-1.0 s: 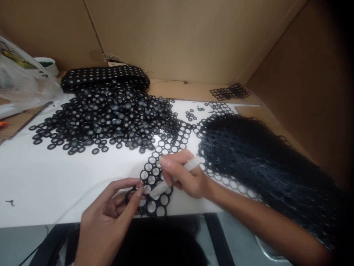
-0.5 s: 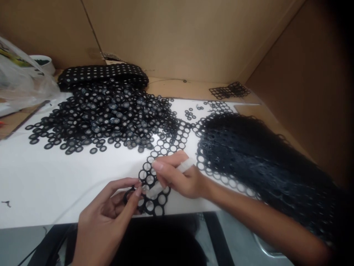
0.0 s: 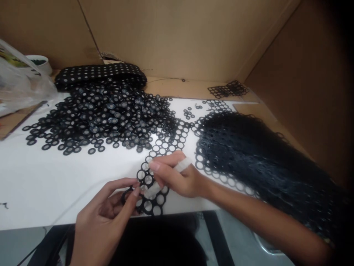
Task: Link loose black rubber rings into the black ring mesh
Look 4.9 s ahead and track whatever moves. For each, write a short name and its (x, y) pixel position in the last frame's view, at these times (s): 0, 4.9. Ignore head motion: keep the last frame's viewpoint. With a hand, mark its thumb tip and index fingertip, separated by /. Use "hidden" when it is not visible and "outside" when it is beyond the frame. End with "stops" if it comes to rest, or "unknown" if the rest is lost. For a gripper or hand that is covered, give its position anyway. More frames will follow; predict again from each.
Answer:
white pen-shaped tool: (168, 177) (177, 123)
left hand: (140, 190)/(131, 181) (110, 171)/(123, 162)
right hand: (149, 165)/(166, 189) (167, 129)/(166, 128)

